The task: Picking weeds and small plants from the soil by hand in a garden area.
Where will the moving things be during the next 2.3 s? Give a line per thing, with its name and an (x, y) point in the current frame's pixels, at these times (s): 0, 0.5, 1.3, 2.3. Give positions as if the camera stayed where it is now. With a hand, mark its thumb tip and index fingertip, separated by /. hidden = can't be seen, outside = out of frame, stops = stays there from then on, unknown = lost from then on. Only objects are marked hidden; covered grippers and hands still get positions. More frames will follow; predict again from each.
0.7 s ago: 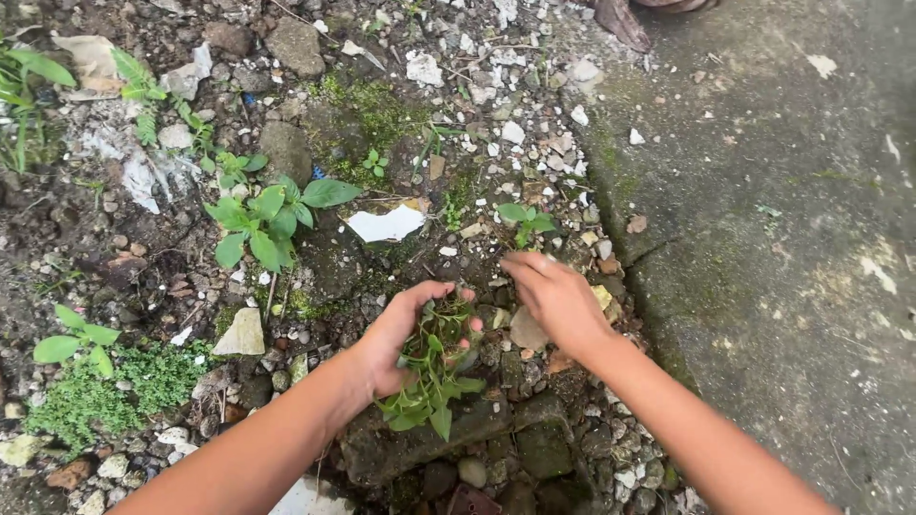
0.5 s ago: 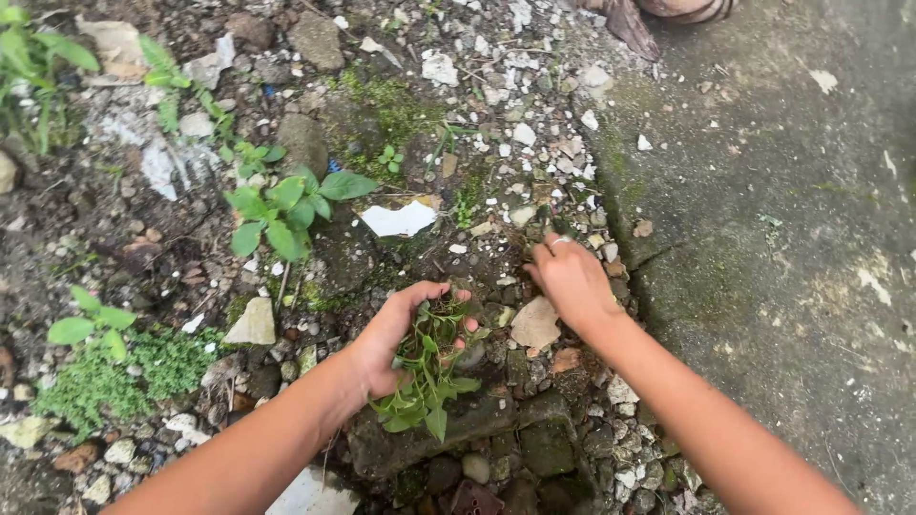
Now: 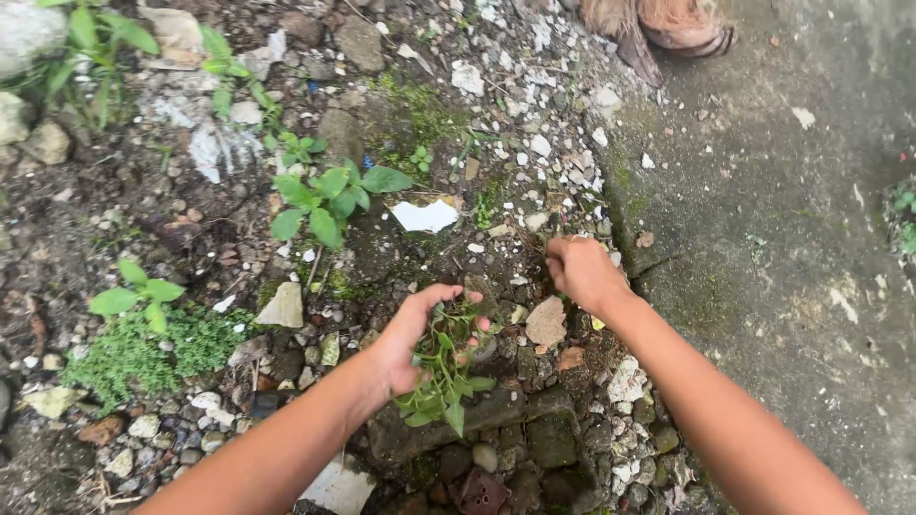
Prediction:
bunch of pulled green weeds: (445, 366) (425, 406) (457, 420) (516, 374)
small green leafy seedling: (573, 281) (593, 345) (528, 411) hidden
left hand: (455, 289)/(479, 299) (427, 325)/(452, 334) (444, 338)/(472, 349) (632, 423)/(585, 307)
right hand: (557, 262)/(557, 261) (581, 312)/(588, 314) (514, 361)/(512, 370) (607, 288)/(522, 306)

